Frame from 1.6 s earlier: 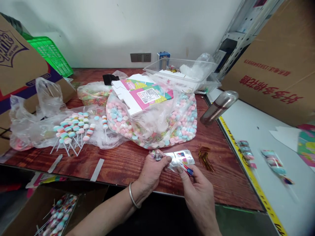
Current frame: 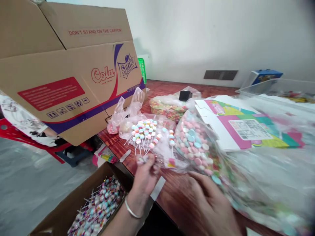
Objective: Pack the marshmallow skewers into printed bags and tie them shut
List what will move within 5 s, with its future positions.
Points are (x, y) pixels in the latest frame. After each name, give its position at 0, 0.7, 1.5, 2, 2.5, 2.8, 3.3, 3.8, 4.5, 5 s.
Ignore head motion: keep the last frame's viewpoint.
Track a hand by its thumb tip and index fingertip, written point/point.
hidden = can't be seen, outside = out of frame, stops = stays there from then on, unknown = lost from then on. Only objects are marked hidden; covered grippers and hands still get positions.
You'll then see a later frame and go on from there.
printed clear bag: (157, 161) (153, 160) outside outside outside outside outside outside outside outside
marshmallow skewer: hidden (179, 157) (235, 214) outside outside outside outside outside outside outside
left hand: (157, 156)/(153, 159) (150, 153)/(149, 155) (299, 217)/(289, 209) outside outside outside outside outside outside outside
right hand: (191, 181)/(186, 174) (195, 186)/(192, 182) unknown

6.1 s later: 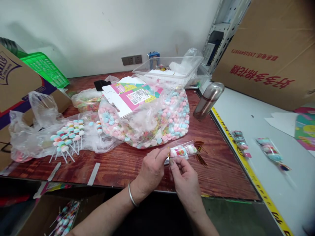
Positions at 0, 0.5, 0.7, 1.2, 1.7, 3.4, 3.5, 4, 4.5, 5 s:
printed clear bag: (183, 151) (175, 142) (183, 145) (175, 142) (178, 142) hidden hidden hidden hidden hidden
marshmallow skewer: (181, 151) (174, 145) (181, 147) (174, 144) (177, 145) hidden hidden hidden hidden hidden
printed clear bag: hidden hidden hidden hidden hidden (163, 157) (163, 157) (170, 154) (170, 155) (186, 155)
left hand: (165, 157)/(170, 152) (173, 155)/(175, 157) (170, 159)/(175, 156) (169, 155)/(176, 155) (174, 157)/(181, 156) (71, 187)/(69, 176) (102, 176)/(105, 166) (170, 165)/(171, 149) (170, 163)/(171, 152) (178, 173)/(177, 169)
right hand: (170, 160)/(169, 162) (174, 158)/(174, 154) (175, 159)/(173, 159) (172, 160)/(171, 156) (175, 158)/(172, 159) (172, 156)/(172, 157) (172, 156)/(171, 156) (177, 152)/(181, 147) (173, 154)/(173, 151) (200, 152)/(202, 149)

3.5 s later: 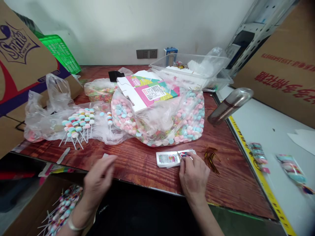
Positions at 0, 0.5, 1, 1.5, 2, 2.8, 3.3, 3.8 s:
printed clear bag: (173, 158) (181, 156) (181, 156) (202, 160) (197, 161) (169, 158) (176, 160) (170, 158)
left hand: (112, 168)/(116, 158) (181, 167)/(184, 151) (181, 165)/(184, 154) (191, 177)/(189, 173) (185, 172)/(191, 151) (152, 162)/(157, 157) (191, 166)/(191, 158) (173, 155)/(166, 154)
right hand: (183, 159)/(183, 158) (191, 156)/(195, 151) (186, 156)/(185, 153) (222, 160)/(223, 157) (225, 162)/(225, 160) (191, 158)/(189, 157) (200, 162)/(199, 161) (182, 164)/(181, 169)

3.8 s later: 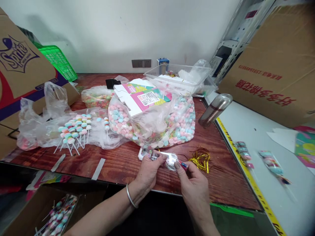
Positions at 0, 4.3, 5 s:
printed clear bag: (165, 159) (150, 151) (151, 147)
left hand: (166, 154)/(161, 154) (153, 142)/(153, 144) (158, 142)/(158, 144)

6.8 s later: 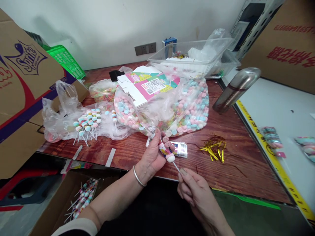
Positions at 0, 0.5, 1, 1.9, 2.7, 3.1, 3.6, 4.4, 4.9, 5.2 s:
printed clear bag: (160, 142) (160, 141) (164, 141) (166, 141) (164, 142) (168, 144) (172, 137) (178, 138) (174, 144) (180, 139)
marshmallow skewer: (166, 151) (164, 147) (166, 144) (169, 148) (168, 150) (169, 146) (172, 138) (178, 139) (173, 146) (179, 140)
left hand: (160, 129)/(164, 135) (163, 130)/(165, 133) (172, 134)/(173, 139) (168, 132)/(170, 135) (158, 127)/(164, 133) (168, 132)/(173, 139) (185, 149)/(192, 155) (187, 152)/(189, 155) (178, 158)/(180, 161) (173, 149)/(175, 150)
right hand: (181, 168)/(181, 182) (179, 167)/(179, 177) (178, 167)/(177, 171) (182, 165)/(180, 178) (183, 174)/(182, 180) (181, 168)/(179, 173) (185, 158)/(183, 162) (186, 158)/(184, 157) (185, 173)/(182, 178) (204, 178)/(204, 183)

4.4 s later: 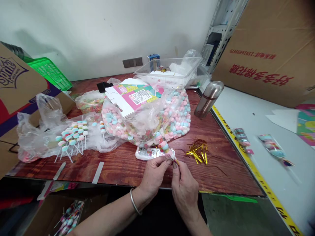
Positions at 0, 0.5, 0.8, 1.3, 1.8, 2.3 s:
printed clear bag: (164, 146) (160, 151) (166, 146) (178, 158) (175, 153) (171, 142)
marshmallow skewer: (164, 147) (160, 153) (165, 148) (177, 158) (173, 154) (170, 144)
gold twist tie: hidden (186, 176) (186, 179) (166, 160) (164, 160) (165, 154)
left hand: (172, 159)/(175, 161) (164, 165)/(167, 168) (160, 157)/(162, 157) (159, 159)/(164, 159) (160, 159)/(165, 155) (167, 155)/(169, 156)
right hand: (172, 165)/(171, 164) (172, 180)/(169, 186) (192, 183)/(192, 187) (170, 168)/(169, 172) (165, 161)/(165, 162) (169, 157)/(169, 155)

